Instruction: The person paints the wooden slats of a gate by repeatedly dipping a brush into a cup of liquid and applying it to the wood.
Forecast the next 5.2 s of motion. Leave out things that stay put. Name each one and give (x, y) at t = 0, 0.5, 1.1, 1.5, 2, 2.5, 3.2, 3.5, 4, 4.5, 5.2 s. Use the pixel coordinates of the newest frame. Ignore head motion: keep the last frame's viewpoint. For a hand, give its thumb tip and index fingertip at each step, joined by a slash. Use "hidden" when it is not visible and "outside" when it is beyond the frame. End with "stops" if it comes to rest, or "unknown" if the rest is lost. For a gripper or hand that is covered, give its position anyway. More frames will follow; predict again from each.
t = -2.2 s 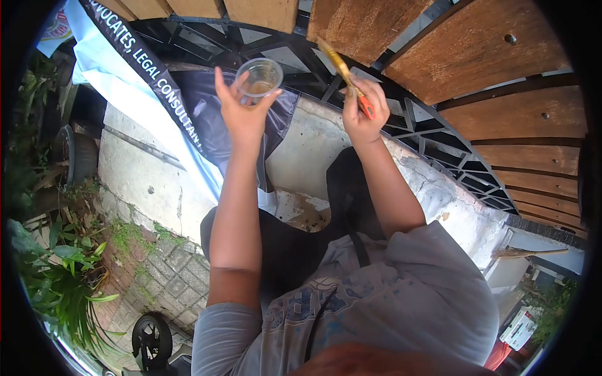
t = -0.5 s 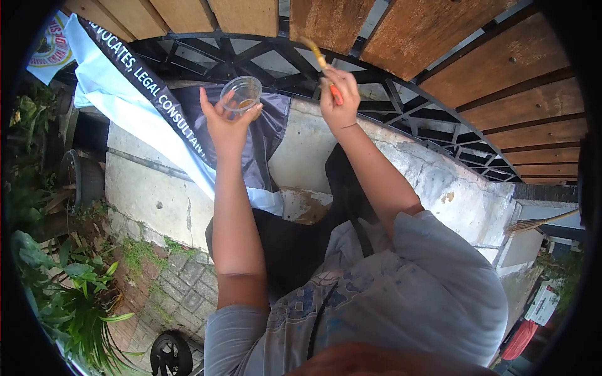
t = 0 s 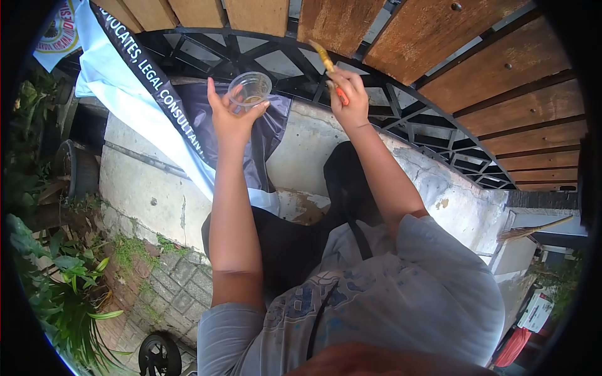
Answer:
clear plastic cup: (249, 91) (252, 93) (246, 96) (239, 116) (261, 230) hidden hidden hidden hidden hidden hidden
paintbrush with orange-tipped handle: (331, 70) (328, 66) (316, 66) (300, 44) (494, 229) hidden hidden hidden hidden hidden hidden
left hand: (267, 104)/(212, 82) (269, 105)/(218, 78) (263, 111)/(211, 84) (258, 133)/(207, 96) (310, 256)/(198, 191) unknown
right hand: (330, 83)/(332, 73) (325, 79)/(325, 68) (320, 82)/(316, 72) (324, 72)/(315, 44) (533, 189)/(500, 213) unknown

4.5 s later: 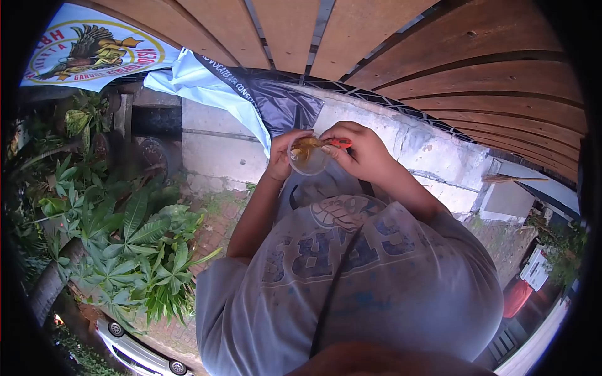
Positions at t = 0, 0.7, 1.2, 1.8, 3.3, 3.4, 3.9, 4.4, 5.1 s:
clear plastic cup: (309, 155) (256, 176) (337, 120) (436, 57) (504, 9) (510, 1) hidden (307, 34) (286, 79)
paintbrush with orange-tipped handle: (322, 143) (283, 178) (387, 114) (483, 74) hidden hidden hidden hidden (502, 21)
left hand: (284, 157)/(310, 133) (216, 196)/(263, 142) (341, 162)/(345, 88) (447, 91)/(429, 30) unknown
right hand: (327, 150)/(325, 140) (298, 170)/(292, 169) (427, 109)/(398, 108) (487, 93)/(484, 67) unknown

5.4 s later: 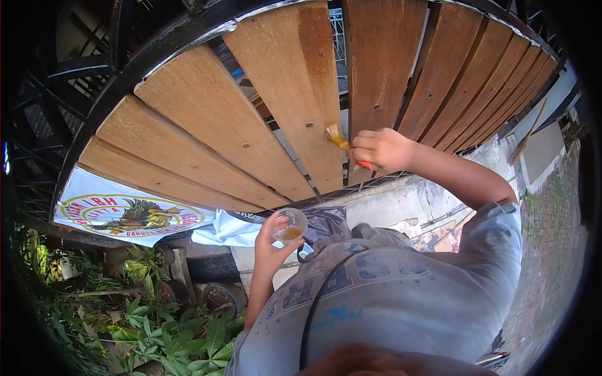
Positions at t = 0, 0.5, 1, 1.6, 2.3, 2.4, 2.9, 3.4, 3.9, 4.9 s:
clear plastic cup: (288, 227) (291, 234) (290, 238) (293, 241) (293, 239) (292, 240) (291, 239) (297, 231) (300, 224) (326, 217)
paintbrush with orange-tipped handle: (347, 148) (363, 58) (343, 127) (349, 147) (350, 110) (347, 125) (347, 161) (360, 109) (346, 163) (373, 88)
left hand: (302, 242)/(279, 212) (303, 249)/(280, 218) (302, 254)/(280, 223) (303, 256)/(283, 226) (303, 257)/(284, 225) (301, 257)/(282, 226) (301, 255)/(282, 225) (308, 248)/(287, 218) (311, 241)/(288, 211) (345, 224)/(311, 207)
right hand: (358, 168)/(354, 156) (367, 82)/(358, 60) (350, 153)/(343, 135) (352, 157)/(349, 146) (356, 139)/(351, 120) (353, 152)/(348, 136) (349, 173)/(347, 164) (359, 138)/(357, 119) (350, 183)/(348, 170) (393, 114)/(384, 91)

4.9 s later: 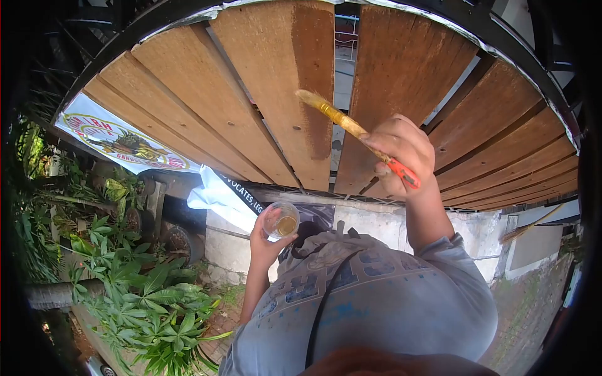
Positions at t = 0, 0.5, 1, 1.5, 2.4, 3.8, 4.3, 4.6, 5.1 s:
clear plastic cup: (280, 221) (214, 237) (232, 267) (237, 246) (266, 218) (250, 224) (251, 223) (250, 226) (251, 233)
paintbrush with orange-tipped handle: (352, 128) (317, 160) (293, 163) (297, 155) (334, 120) (320, 93) (300, 100) (290, 148) (311, 112)
left hand: (295, 236)/(271, 205) (226, 244)/(203, 228) (247, 272)/(219, 260) (253, 254)/(225, 237) (275, 238)/(260, 199) (257, 242)/(245, 206) (258, 241)/(246, 205) (258, 244)/(246, 208) (258, 251)/(246, 214)
right hand: (362, 167)/(363, 138) (338, 192)/(333, 164) (309, 178)/(303, 163) (310, 171)/(303, 154) (337, 165)/(344, 131) (326, 111)/(311, 66) (301, 132)/(301, 113) (292, 167)/(290, 148) (307, 143)/(306, 123)

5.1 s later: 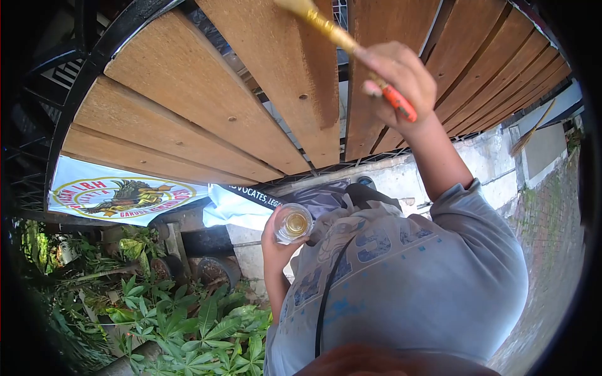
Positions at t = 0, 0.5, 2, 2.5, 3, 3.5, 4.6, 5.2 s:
clear plastic cup: (293, 224) (297, 222) (308, 184) (323, 161) (318, 180) (293, 213) (295, 221) (318, 236)
paintbrush with orange-tipped handle: (348, 45) (348, 145) (341, 174) (346, 154) (360, 151) (353, 138) (360, 135) (350, 142)
left hand: (308, 239)/(280, 207) (311, 237)/(283, 203) (323, 198)/(290, 169) (337, 172)/(312, 151) (329, 190)/(309, 170) (305, 219)/(282, 205) (309, 226)/(284, 213) (332, 243)/(304, 228)
right hand: (349, 81)/(351, 53) (352, 155)/(348, 146) (354, 176)/(346, 169) (349, 159)/(346, 151) (368, 148)/(366, 151) (367, 142)/(358, 142) (372, 140)/(361, 139) (358, 150)/(351, 141)

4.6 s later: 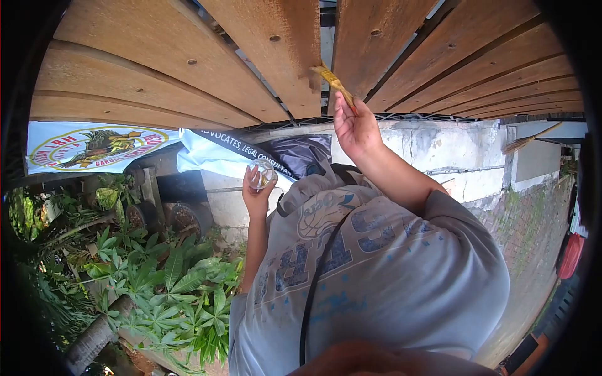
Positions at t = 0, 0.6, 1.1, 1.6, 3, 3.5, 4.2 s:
clear plastic cup: (261, 176) (283, 195) (277, 198) (284, 196) (271, 197) (269, 200) (276, 195)
paintbrush with orange-tipped handle: (341, 90) (331, 96) (336, 94) (334, 116) (334, 69) (326, 98) (334, 114)
left hand: (275, 182)/(250, 166) (297, 204)/(268, 184) (291, 206)/(260, 189) (297, 205)/(267, 187) (285, 206)/(253, 187) (284, 208)/(251, 188) (294, 204)/(257, 183)
right hand: (356, 98)/(343, 95) (338, 107)/(333, 96) (343, 115)/(337, 99) (338, 126)/(339, 120) (343, 94)/(342, 77) (330, 109)/(325, 98) (336, 124)/(332, 115)

